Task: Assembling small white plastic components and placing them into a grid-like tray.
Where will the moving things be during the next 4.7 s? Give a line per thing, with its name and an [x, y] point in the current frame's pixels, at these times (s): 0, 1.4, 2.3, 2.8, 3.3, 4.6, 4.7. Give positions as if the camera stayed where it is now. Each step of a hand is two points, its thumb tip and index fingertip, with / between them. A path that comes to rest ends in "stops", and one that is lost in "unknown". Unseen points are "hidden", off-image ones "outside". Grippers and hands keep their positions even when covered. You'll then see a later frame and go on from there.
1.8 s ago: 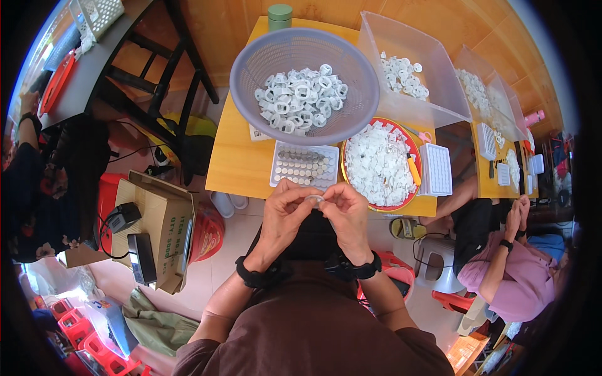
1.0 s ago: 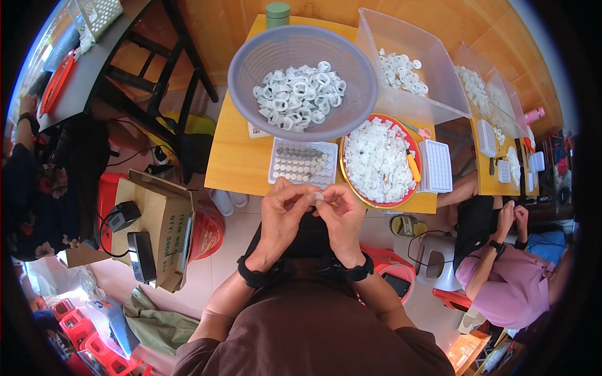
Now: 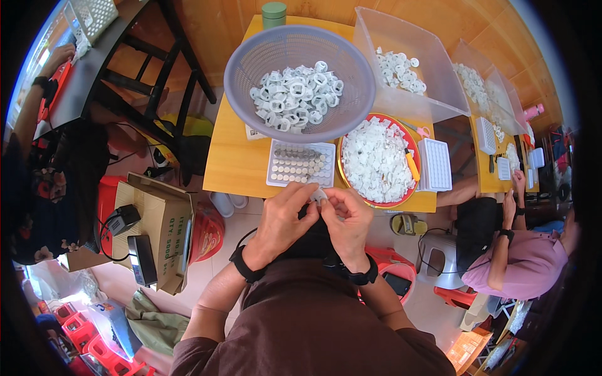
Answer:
round white plastic housing: [318, 196] [299, 180] hidden hidden hidden hidden hidden
round white plastic housing: hidden hidden hidden hidden [309, 127] [291, 201] [290, 200]
left hand: [312, 204]/[315, 186] [293, 183]/[297, 171] [283, 191]/[293, 184] [283, 194]/[292, 188] [276, 180]/[285, 164] [278, 196]/[288, 190] [278, 196]/[288, 190]
right hand: [323, 201]/[325, 191] [306, 187]/[307, 179] [328, 115]/[322, 113] [327, 117]/[325, 118] [319, 126]/[323, 126] [320, 172]/[321, 169] [320, 172]/[321, 169]

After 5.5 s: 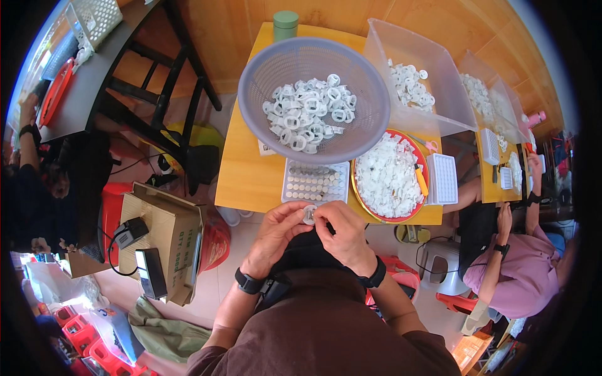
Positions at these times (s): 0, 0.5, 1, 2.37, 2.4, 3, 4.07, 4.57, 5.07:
round white plastic housing: [309, 215] [307, 214] [305, 216] [259, 204] [241, 198] [73, 93] [83, 92] hidden hidden
left hand: [301, 212]/[309, 203] [297, 210]/[306, 204] [294, 210]/[306, 205] [247, 209]/[247, 207] [231, 202]/[231, 200] [65, 103]/[66, 100] [76, 99]/[74, 98] [66, 103]/[66, 97] [71, 97]/[74, 94]
right hand: [321, 217]/[321, 214] [333, 207]/[335, 203] [338, 195]/[338, 193] [296, 247]/[305, 223] [297, 250]/[304, 227] [311, 251]/[309, 234] [311, 245]/[312, 235] [308, 246]/[308, 235] unknown

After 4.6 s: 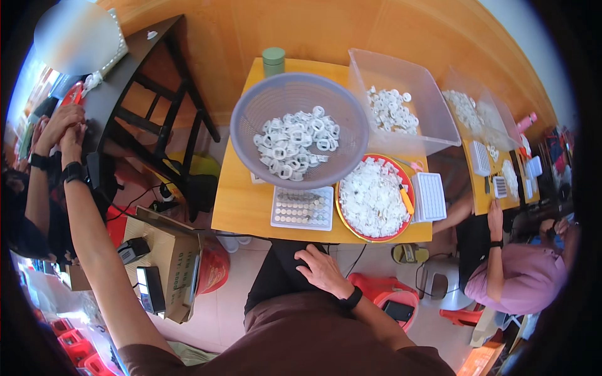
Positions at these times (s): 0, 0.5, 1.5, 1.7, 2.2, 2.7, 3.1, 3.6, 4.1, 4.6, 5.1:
round white plastic housing: hidden hidden hidden hidden [329, 157] [309, 222] [296, 233] [299, 236] [302, 240] [291, 238] [289, 235]
left hand: [78, 121]/[78, 116] [82, 117]/[85, 115] [108, 130]/[103, 113] [111, 125]/[106, 109] [113, 124]/[108, 108] [233, 218]/[241, 206] [287, 234]/[294, 223] [291, 239]/[294, 226] [286, 238]/[304, 227] [276, 232]/[295, 228] [273, 229]/[292, 225]

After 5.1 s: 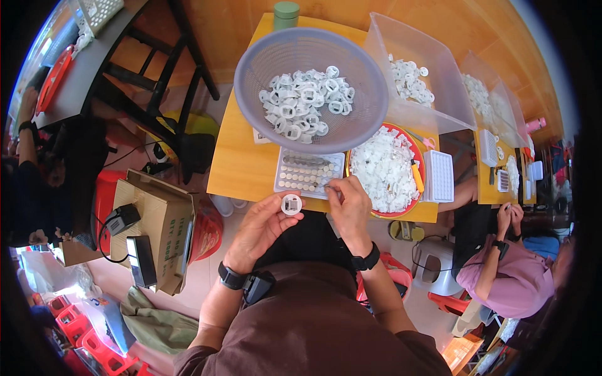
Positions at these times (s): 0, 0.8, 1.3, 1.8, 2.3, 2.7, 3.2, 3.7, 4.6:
round white plastic housing: [292, 204] [296, 205] [299, 208] [301, 208] [291, 207] [293, 207] [298, 207] [301, 210] [305, 214]
silver button battery: hidden [325, 188] [301, 209] [301, 208] hidden hidden hidden hidden hidden
silver button battery: hidden hidden hidden hidden hidden [314, 185] [306, 203] [301, 211] [306, 213]
left hand: [275, 197]/[295, 193] [281, 199]/[298, 194] [289, 203]/[301, 197] [292, 203]/[303, 197] [277, 201]/[291, 197] [278, 202]/[292, 197] [287, 202]/[300, 197] [293, 206]/[303, 200] [300, 211]/[308, 205]
right hand: [331, 189]/[333, 186] [328, 191]/[329, 187] [308, 211]/[309, 207] [310, 215]/[307, 207] [328, 185]/[327, 181] [321, 182]/[323, 178] [313, 207]/[313, 202] [308, 214]/[308, 213] [310, 214]/[313, 211]

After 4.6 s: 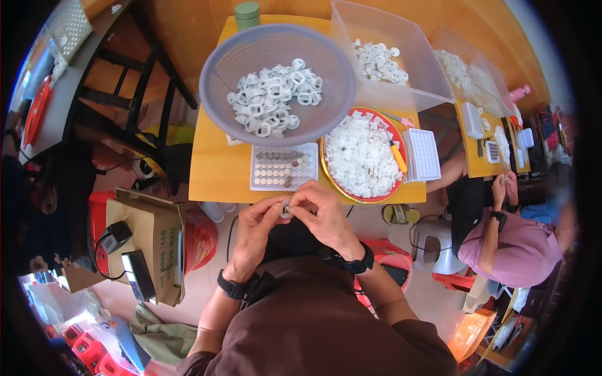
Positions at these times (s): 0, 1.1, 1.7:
right hand: [291, 208]/[294, 205] [367, 170]/[367, 162] [353, 181]/[353, 170]

